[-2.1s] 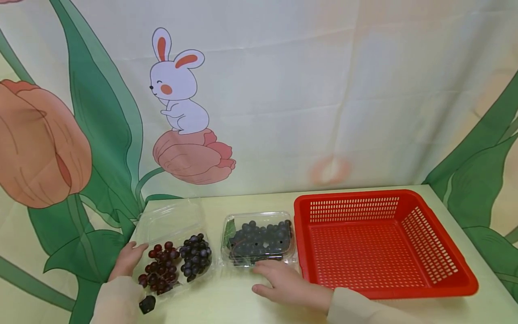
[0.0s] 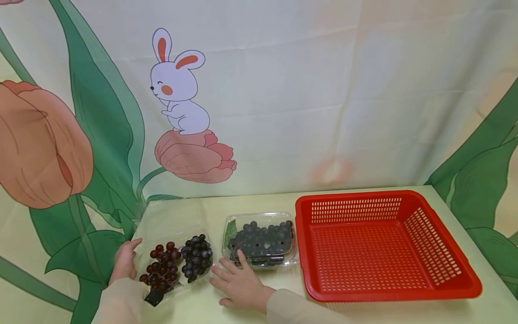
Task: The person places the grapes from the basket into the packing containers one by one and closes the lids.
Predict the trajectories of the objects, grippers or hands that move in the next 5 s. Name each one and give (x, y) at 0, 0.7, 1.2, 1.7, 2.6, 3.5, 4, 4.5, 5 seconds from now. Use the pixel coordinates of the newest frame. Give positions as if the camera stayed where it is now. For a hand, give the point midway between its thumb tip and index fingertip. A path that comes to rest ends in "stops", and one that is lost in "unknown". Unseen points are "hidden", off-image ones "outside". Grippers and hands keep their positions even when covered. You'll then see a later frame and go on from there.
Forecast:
left hand: (145, 227) (142, 229) (141, 229) (140, 229) (137, 243) (140, 247) (140, 250) (140, 251) (141, 257)

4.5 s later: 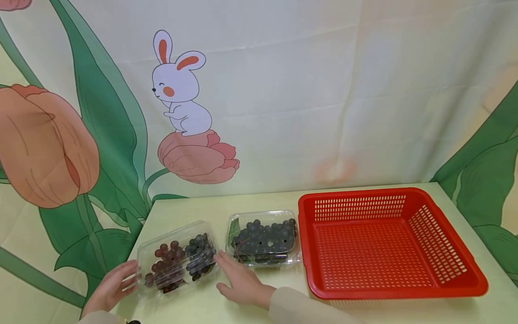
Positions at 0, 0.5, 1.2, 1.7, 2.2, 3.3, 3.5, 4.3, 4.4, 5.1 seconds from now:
left hand: (146, 250) (147, 256) (148, 272) (150, 278) stops
right hand: (214, 257) (213, 264) (214, 268) (215, 270) unknown

